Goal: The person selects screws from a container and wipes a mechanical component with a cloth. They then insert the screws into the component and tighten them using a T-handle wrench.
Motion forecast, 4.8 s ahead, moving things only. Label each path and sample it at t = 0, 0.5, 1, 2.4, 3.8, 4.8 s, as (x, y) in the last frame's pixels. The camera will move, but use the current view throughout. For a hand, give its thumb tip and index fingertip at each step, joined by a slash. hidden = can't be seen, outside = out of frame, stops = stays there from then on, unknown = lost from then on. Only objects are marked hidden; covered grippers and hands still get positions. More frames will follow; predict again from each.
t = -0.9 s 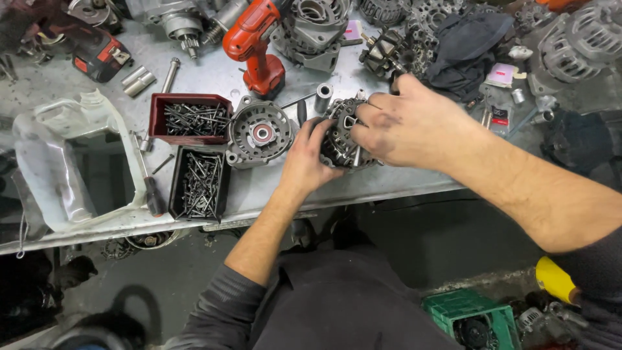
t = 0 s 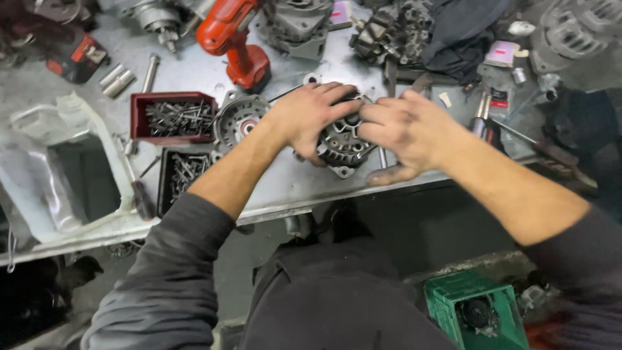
metal alternator assembly: (340, 131) (355, 129) (351, 126) (348, 126) (357, 112) (356, 116)
silver socket wrench: (381, 151) (396, 129) (396, 133) (399, 121) (382, 129) (406, 96)
left hand: (318, 164)/(358, 104) (353, 177)/(349, 105) (328, 155)/(372, 86) (322, 163)/(356, 84) (371, 160)/(332, 84) (365, 168)/(327, 91)
right hand: (375, 181)/(366, 130) (385, 144)/(400, 112) (393, 160)/(391, 111) (402, 133)/(408, 105) (372, 143)/(391, 117) (395, 107)/(422, 94)

